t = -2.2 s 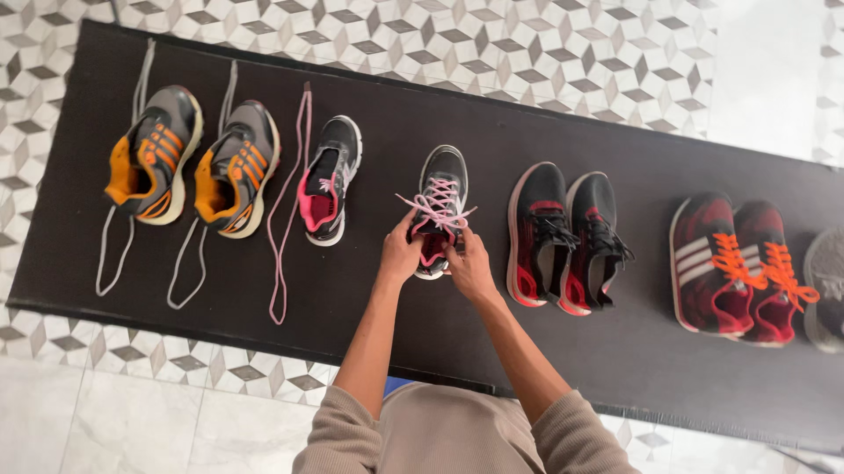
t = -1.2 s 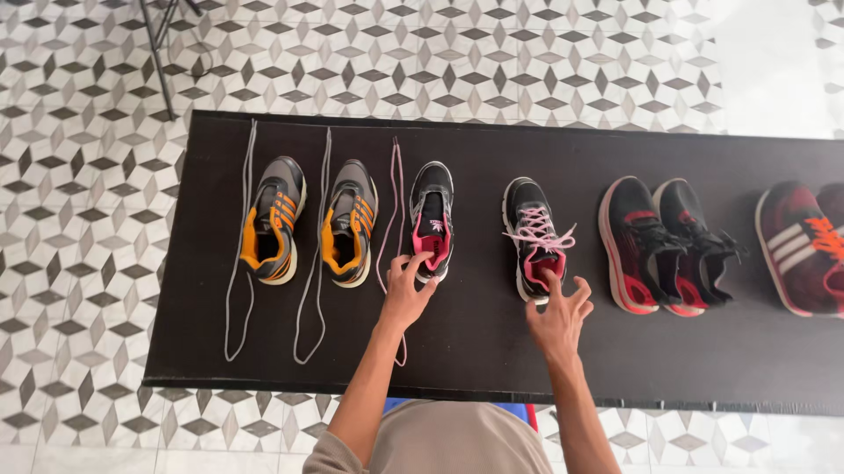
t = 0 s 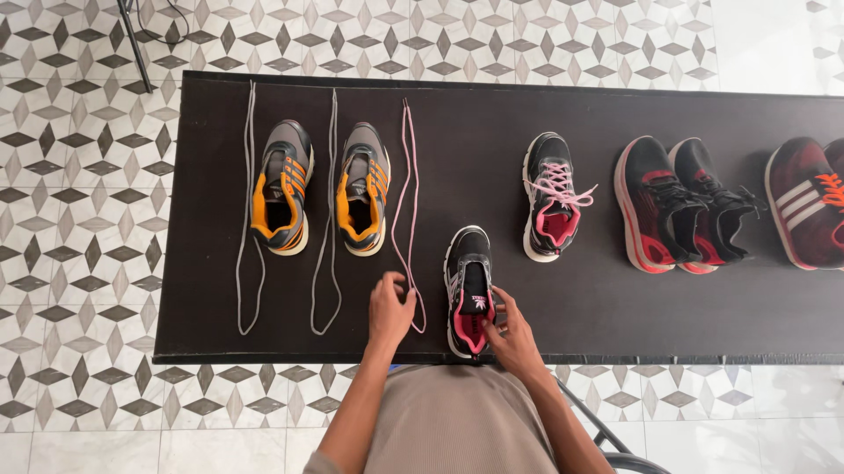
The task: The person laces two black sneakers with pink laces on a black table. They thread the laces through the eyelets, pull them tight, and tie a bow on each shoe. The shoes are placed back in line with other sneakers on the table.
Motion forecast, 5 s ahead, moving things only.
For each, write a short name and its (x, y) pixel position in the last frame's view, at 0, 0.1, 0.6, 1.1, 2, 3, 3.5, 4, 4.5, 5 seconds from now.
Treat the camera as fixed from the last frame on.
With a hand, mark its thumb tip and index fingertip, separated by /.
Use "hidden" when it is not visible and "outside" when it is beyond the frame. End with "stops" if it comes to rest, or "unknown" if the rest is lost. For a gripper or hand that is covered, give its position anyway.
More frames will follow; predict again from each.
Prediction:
pink shoelace: (406, 217) (405, 218) (432, 262) (476, 267) (609, 282) (602, 280) stops
left hand: (412, 290)/(402, 279) (415, 281)/(404, 266) (447, 316)/(435, 312) (406, 336)/(394, 334) (467, 274)/(468, 265) (477, 277)/(474, 261) (479, 277)/(475, 259) (458, 291)/(463, 265) (473, 269)/(469, 259) (468, 264)/(464, 259)
right hand: (485, 322)/(494, 288) (486, 320)/(501, 285) (457, 276)/(432, 287) (536, 166)/(507, 175) (513, 291)/(506, 285) (498, 271)/(498, 265) (488, 258)/(485, 255) (486, 258)/(486, 246) (484, 263)/(483, 252) (475, 264)/(474, 256)

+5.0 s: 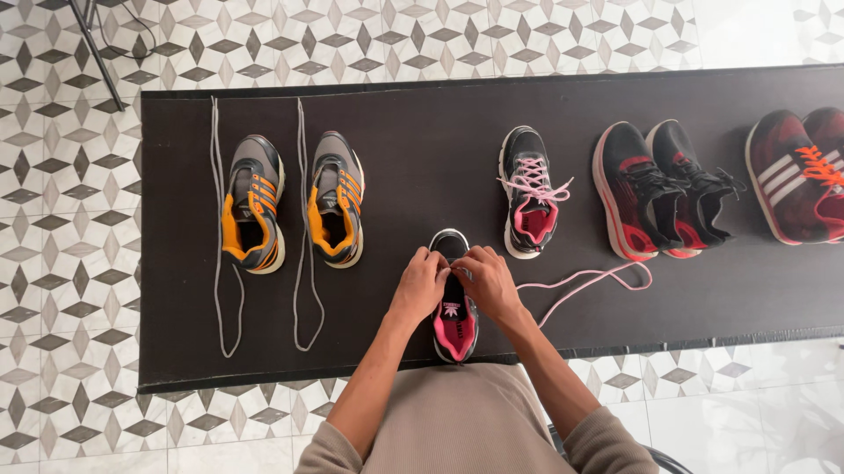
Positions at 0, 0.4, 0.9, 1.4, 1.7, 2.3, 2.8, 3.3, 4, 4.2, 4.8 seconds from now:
pink shoelace: (583, 278) (574, 270) (574, 272) (576, 273) (575, 274) (387, 260) (428, 279) (443, 273) (453, 277) (452, 278) (468, 284)
left hand: (449, 272)/(445, 267) (445, 281)/(438, 269) (439, 279)/(437, 271) (436, 277)/(436, 269) (433, 271)/(431, 269) (226, 215)/(221, 210) (342, 277)/(338, 268) (419, 308)/(422, 298) (447, 304)/(451, 297) (446, 304)/(449, 296) (418, 294)/(435, 260)
right hand: (455, 271)/(454, 264) (447, 270)/(446, 261) (448, 276)/(451, 273) (448, 275)/(449, 272) (445, 278)/(451, 269) (448, 280)/(465, 258) (471, 310)/(475, 296) (473, 297)/(475, 292) (459, 309)/(456, 304) (456, 312)/(454, 304) (510, 287)/(516, 273)

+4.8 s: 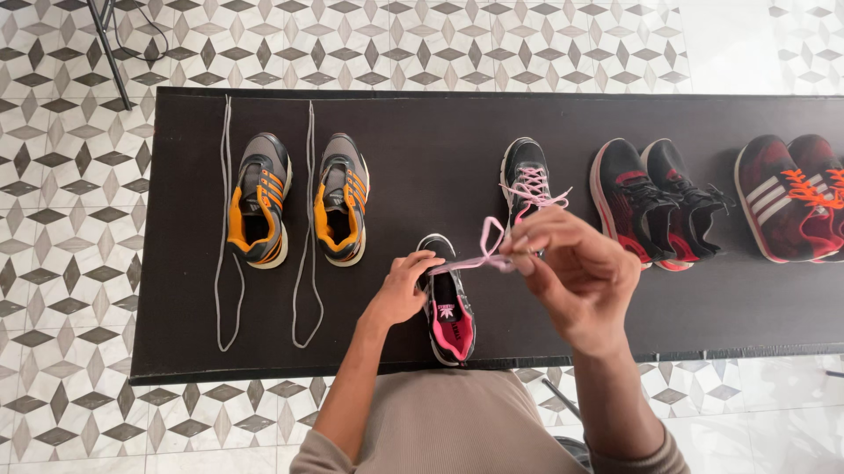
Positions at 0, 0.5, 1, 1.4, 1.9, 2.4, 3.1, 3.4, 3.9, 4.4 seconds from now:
pink shoelace: (477, 261) (497, 221) (497, 195) (496, 205) (457, 234) (438, 270) (425, 271) (385, 284) (390, 316) (438, 280)
left hand: (421, 292)/(439, 260) (449, 285)/(446, 260) (434, 267)/(430, 266) (447, 280)/(443, 268) (365, 245)/(355, 209) (441, 299)/(435, 280) (408, 266)/(407, 265) (289, 279)/(301, 279) (271, 443)/(290, 437) (436, 287)/(451, 286)
right hand: (517, 264)/(523, 250) (598, 113)/(603, 97) (556, 91)/(549, 77) (559, 92)/(558, 78) (504, 220)/(493, 212) (449, 288)/(448, 282) (454, 296)/(459, 265) (462, 288)/(480, 260) (457, 285)/(464, 274) (458, 289)/(459, 279)

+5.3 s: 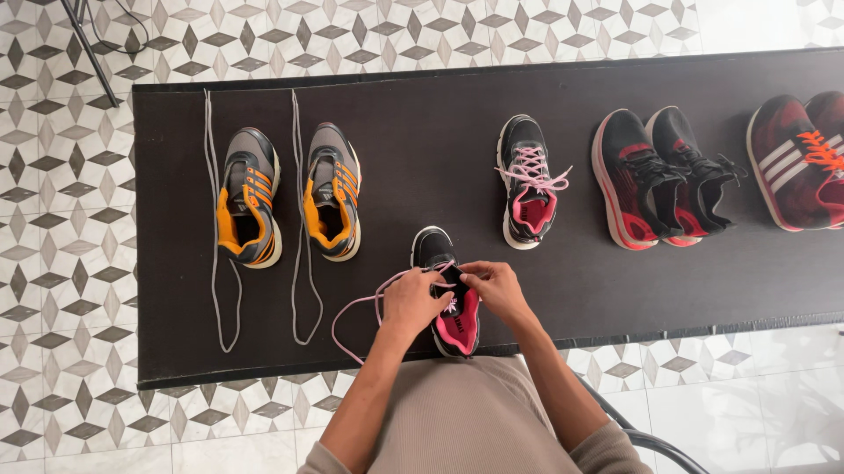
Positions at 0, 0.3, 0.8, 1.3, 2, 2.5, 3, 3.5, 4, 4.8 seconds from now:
pink shoelace: (376, 298) (375, 296) (380, 295) (381, 295) (372, 295) (452, 267) (446, 271) (440, 275) (438, 276) (425, 279)
left hand: (451, 296)/(441, 283) (453, 280)/(449, 275) (455, 273)/(450, 267) (454, 271)/(450, 263) (450, 274)/(446, 267) (436, 288)/(423, 253) (439, 290)/(427, 271) (428, 289)/(428, 281) (431, 289)/(431, 281) (349, 277)/(356, 274)
right hand: (464, 277)/(460, 268) (464, 275)/(457, 268) (471, 273)/(463, 266) (470, 273)/(462, 267) (461, 273)/(457, 268) (559, 220)/(554, 221) unknown

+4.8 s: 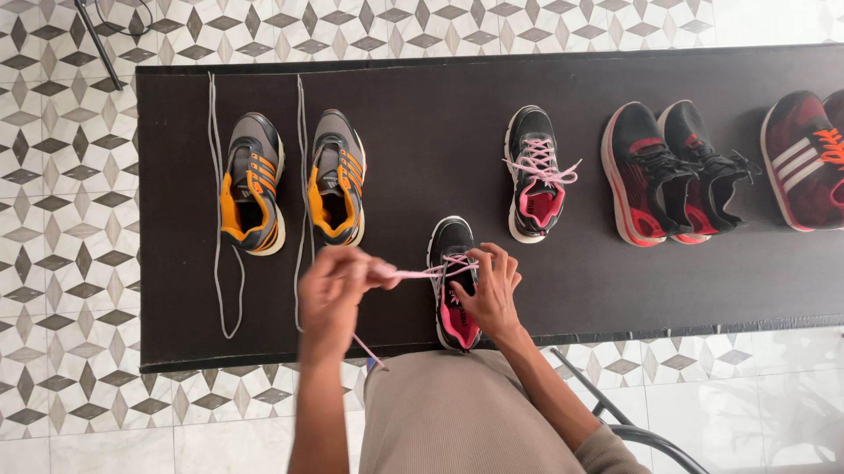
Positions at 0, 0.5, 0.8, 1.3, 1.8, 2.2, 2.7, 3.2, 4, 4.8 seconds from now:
pink shoelace: (435, 271) (432, 278) (437, 272) (410, 289) (447, 266) (449, 262) (450, 261) (451, 261) (476, 271) (462, 264)
left hand: (359, 268)/(367, 264) (412, 279)/(418, 267) (421, 271)/(413, 279) (285, 337)/(282, 354) (442, 282)/(447, 272) (457, 276)/(459, 269) (465, 278)/(467, 270) (464, 279)/(466, 271) (445, 285)/(446, 257) (444, 287)/(442, 284)
right hand: (454, 288)/(468, 253) (466, 285)/(473, 264) (468, 283)/(474, 270) (469, 283)/(474, 278) (474, 281)/(469, 273) (477, 277)/(471, 270) (478, 277)/(471, 271) (479, 276)/(472, 271) (804, 230)/(787, 240) (458, 288)/(458, 283)

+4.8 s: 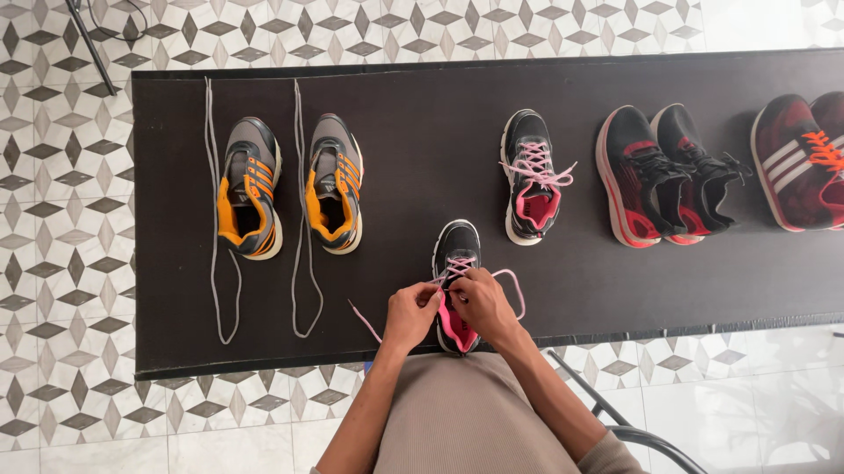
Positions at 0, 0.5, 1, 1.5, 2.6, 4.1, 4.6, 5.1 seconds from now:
pink shoelace: (456, 269) (452, 270) (445, 286) (450, 275) (448, 270) stops
left hand: (439, 293)/(437, 289) (431, 283)/(431, 282) (362, 333)/(375, 333) (429, 280)/(420, 286) (459, 296)/(461, 283) (457, 292)/(453, 287) (464, 294)/(463, 284) (465, 290)/(463, 282)
right hand: (453, 293)/(453, 288) (451, 297)/(452, 279) (469, 298)/(481, 267) (467, 297)/(476, 284) (477, 291)/(471, 285) stops

